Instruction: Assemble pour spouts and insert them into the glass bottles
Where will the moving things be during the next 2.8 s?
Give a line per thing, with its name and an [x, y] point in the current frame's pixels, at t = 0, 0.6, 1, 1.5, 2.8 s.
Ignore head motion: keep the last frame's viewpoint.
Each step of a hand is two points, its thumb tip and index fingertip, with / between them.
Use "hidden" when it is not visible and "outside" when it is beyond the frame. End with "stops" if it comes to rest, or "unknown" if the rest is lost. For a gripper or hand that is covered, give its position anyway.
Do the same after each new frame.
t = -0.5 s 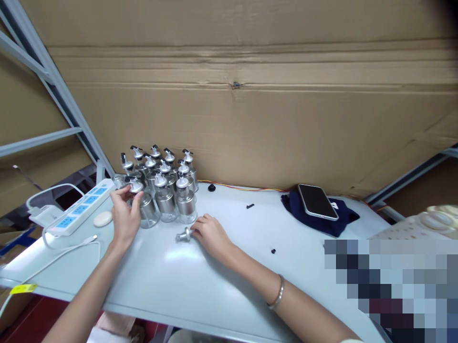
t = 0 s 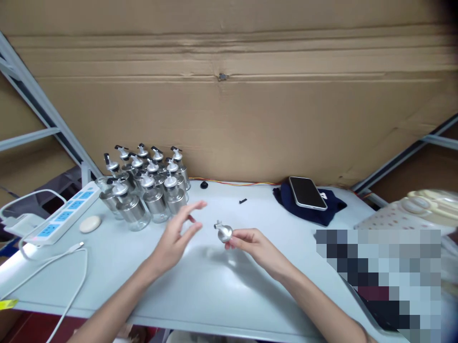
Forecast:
metal pour spout: [224, 232] [233, 241] [229, 237] [227, 235] [227, 227]
small black spout cap: [266, 245] [266, 245] [252, 235] [232, 222] [235, 221]
left hand: [196, 221]/[201, 204] [233, 231]/[233, 230] [229, 226]/[227, 228] [228, 226]/[227, 225] [220, 204]/[223, 200]
right hand: [226, 237]/[223, 251] [260, 233]/[254, 235] [261, 237]/[259, 240] [232, 223]/[225, 217] [231, 219]/[227, 216]

